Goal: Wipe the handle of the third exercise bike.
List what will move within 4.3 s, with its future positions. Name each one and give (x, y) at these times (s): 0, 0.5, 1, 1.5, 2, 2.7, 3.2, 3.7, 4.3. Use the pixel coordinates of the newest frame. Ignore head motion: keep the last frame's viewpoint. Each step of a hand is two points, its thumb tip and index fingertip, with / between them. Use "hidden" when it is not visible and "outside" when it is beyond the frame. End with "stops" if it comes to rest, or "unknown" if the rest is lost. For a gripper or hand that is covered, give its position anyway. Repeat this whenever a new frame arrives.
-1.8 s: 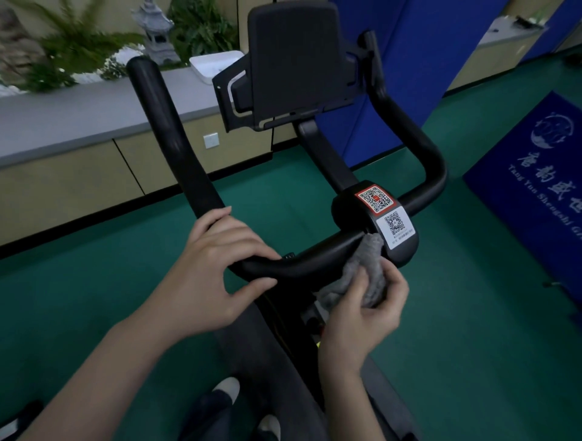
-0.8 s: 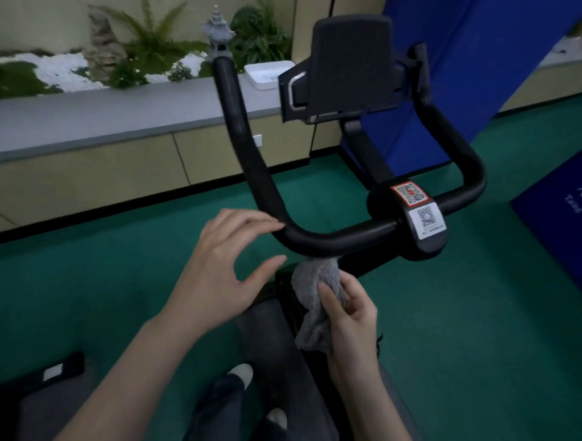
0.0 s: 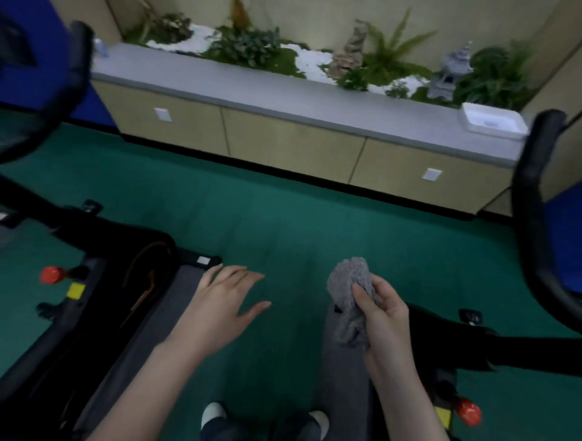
grey cleaning cloth: (348, 296) (142, 302) (64, 267) (36, 218) outside outside outside outside outside
left hand: (269, 304)/(259, 284) (53, 331)/(77, 295) outside outside outside outside outside outside outside
right hand: (354, 286)/(353, 274) (142, 288)/(136, 277) (59, 257)/(53, 248) (31, 212)/(20, 205) outside outside outside outside outside

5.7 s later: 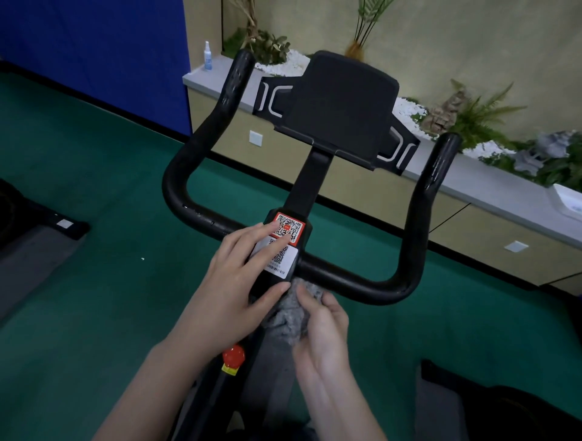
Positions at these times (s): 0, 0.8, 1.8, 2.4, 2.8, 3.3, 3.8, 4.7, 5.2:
grey cleaning cloth: (292, 313) (342, 324) (331, 248) (378, 268) (381, 278) (432, 287) (395, 310) (386, 332) (431, 261)
left hand: (287, 282)/(288, 235) (318, 277)/(316, 254) (307, 271)/(302, 233) (305, 269)/(303, 233) (331, 284)/(323, 245) (359, 297)/(353, 273) (357, 294)/(351, 271) (399, 304)/(383, 278) (398, 301)/(383, 285)
right hand: (292, 286)/(292, 278) (341, 307)/(354, 304) (322, 247)/(311, 245) (373, 273)/(361, 272) (382, 291)/(377, 270) (431, 292)/(443, 285) (404, 304)/(409, 296) (394, 302)/(388, 287) (423, 269)/(424, 252)

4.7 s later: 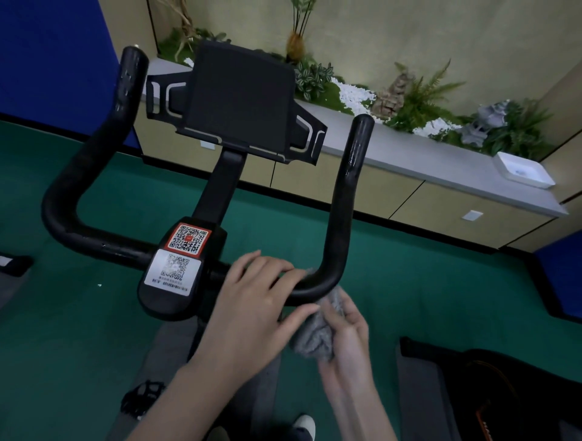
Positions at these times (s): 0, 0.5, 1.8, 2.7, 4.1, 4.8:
grey cleaning cloth: (316, 331) (350, 250) (322, 255) (354, 247) (360, 223) (330, 211)
left hand: (314, 302)/(301, 276) (316, 299)/(304, 283) (319, 298)/(300, 283) (346, 270)/(325, 257) (356, 251)/(328, 235) (353, 252)/(328, 245)
right hand: (320, 299)/(317, 283) (345, 260)/(341, 242) (329, 257)/(314, 255) (357, 242)/(362, 228) (355, 222)/(358, 209) (324, 216)/(316, 214)

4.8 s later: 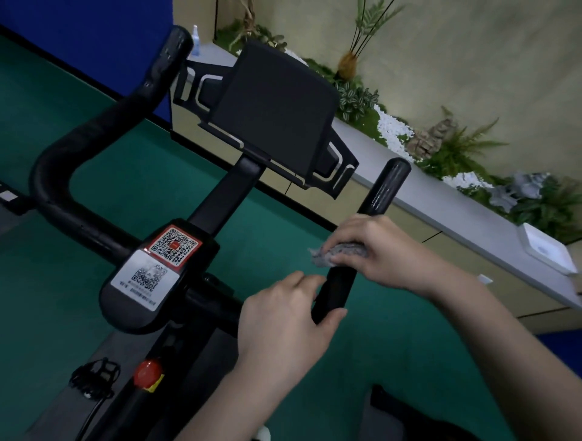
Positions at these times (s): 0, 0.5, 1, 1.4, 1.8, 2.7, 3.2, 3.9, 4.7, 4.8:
grey cleaning cloth: (336, 254) (330, 247) (336, 241) (364, 234) (376, 237) (363, 264) (391, 216) (381, 172) (369, 190) (369, 200)
left hand: (350, 311)/(325, 291) (351, 307)/(323, 285) (358, 273)/(329, 245) (358, 271)/(345, 245) (358, 273)/(347, 245) (365, 260)/(349, 233) (370, 248)/(355, 223) (372, 246)/(355, 222) (370, 250)/(350, 226) (370, 250)/(350, 225)
right hand: (329, 257)/(321, 252) (328, 243)/(317, 248) (338, 239)/(324, 239) (368, 241)/(363, 228) (382, 236)/(392, 226) (367, 252)/(362, 244) (386, 213)/(397, 203) (375, 187)/(374, 178) (358, 188)/(354, 179) (358, 196)/(351, 189)

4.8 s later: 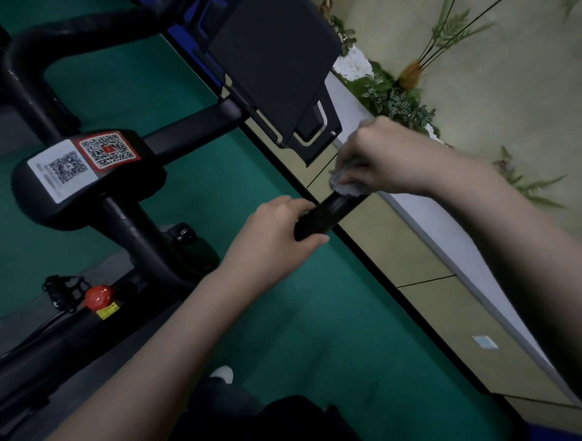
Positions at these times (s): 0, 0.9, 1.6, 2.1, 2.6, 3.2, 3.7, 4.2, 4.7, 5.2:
grey cleaning cloth: (349, 182) (393, 174) (357, 204) (345, 226) (354, 217) (349, 247) (359, 339) (425, 423) outside (507, 351)
left hand: (329, 233)/(320, 203) (327, 235)/(323, 210) (327, 235)/(321, 208) (326, 235)/(317, 205) (324, 238)/(319, 208) (321, 232)/(311, 198) (330, 281)/(332, 241) (366, 364)/(370, 326) (368, 390)/(369, 351) (411, 306)/(404, 279)
right hand: (337, 173)/(334, 166) (408, 149)/(402, 144) (364, 197)/(363, 177) (356, 212)/(354, 210) (354, 214)/(356, 217) (354, 236)/(360, 226) (368, 324)/(378, 319) (432, 406)/(440, 401) outside (509, 343)/(515, 339)

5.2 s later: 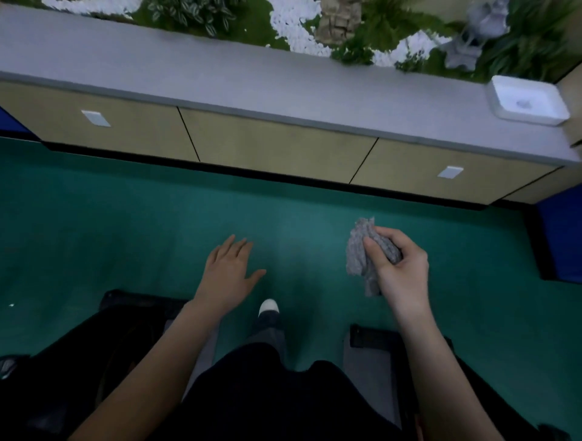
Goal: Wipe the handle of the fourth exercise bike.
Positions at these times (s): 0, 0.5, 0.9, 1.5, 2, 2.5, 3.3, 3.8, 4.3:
grey cleaning cloth: (366, 253) (320, 124) (275, 64) (168, 34) (46, 12) outside outside outside outside
left hand: (264, 266)/(249, 237) (230, 178)/(208, 161) (217, 122)/(191, 114) (132, 114)/(101, 113) (19, 88)/outside outside outside outside outside
right hand: (366, 240)/(369, 231) (317, 114)/(315, 102) (268, 57)/(263, 45) (159, 29)/(150, 18) (32, 6)/outside outside outside outside outside

